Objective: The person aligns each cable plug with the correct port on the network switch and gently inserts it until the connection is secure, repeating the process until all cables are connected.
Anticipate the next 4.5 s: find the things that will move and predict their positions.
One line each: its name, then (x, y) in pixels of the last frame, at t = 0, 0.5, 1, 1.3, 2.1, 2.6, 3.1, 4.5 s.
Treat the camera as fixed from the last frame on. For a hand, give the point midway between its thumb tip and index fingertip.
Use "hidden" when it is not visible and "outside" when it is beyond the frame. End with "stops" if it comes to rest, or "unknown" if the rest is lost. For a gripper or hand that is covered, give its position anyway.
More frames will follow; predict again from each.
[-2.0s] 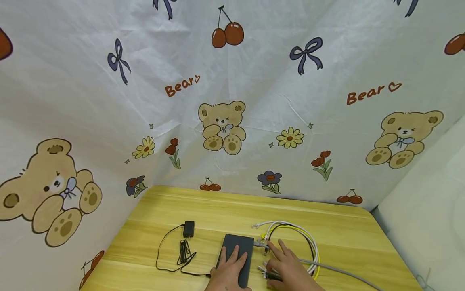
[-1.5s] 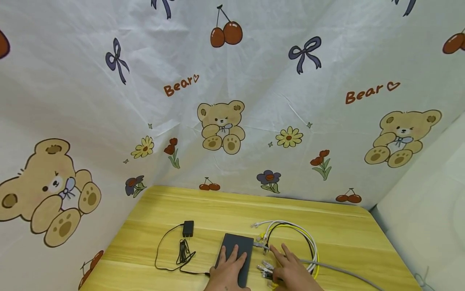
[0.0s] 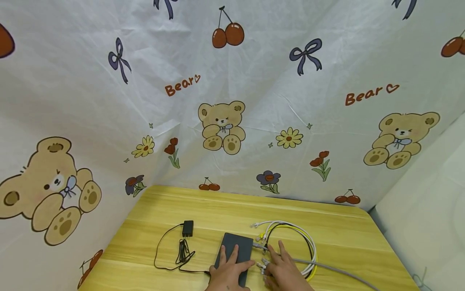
right hand: (268, 284) (262, 272) (256, 269) (252, 266) (257, 270) (262, 271) (261, 264) (261, 259)

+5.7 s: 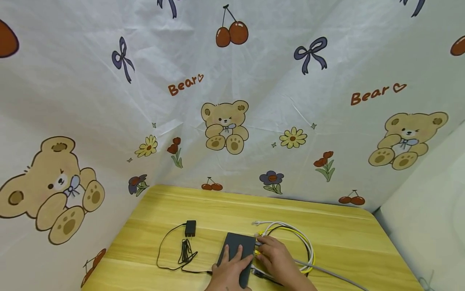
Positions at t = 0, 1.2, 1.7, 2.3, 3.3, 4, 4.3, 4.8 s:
right hand: (259, 256) (259, 255) (265, 262) (275, 279) (260, 273) (264, 276) (263, 273) (263, 278)

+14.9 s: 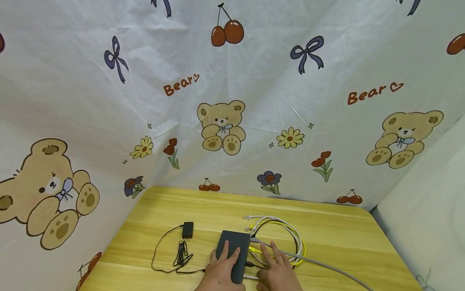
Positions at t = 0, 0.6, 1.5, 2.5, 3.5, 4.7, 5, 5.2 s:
left hand: (246, 267) (248, 266) (251, 272) (249, 278) (248, 278) (251, 273) (250, 271) unknown
right hand: (258, 287) (244, 286) (259, 284) (259, 277) (253, 276) (251, 272) (251, 268) (249, 267)

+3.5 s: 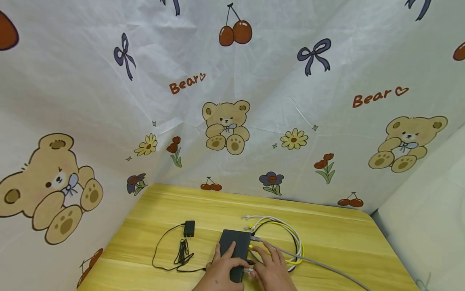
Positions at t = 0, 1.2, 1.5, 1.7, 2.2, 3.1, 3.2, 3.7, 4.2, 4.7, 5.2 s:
right hand: (255, 276) (253, 272) (253, 268) (251, 267) (254, 272) (255, 279) (254, 279) (253, 279) (254, 279) (254, 275) (257, 280)

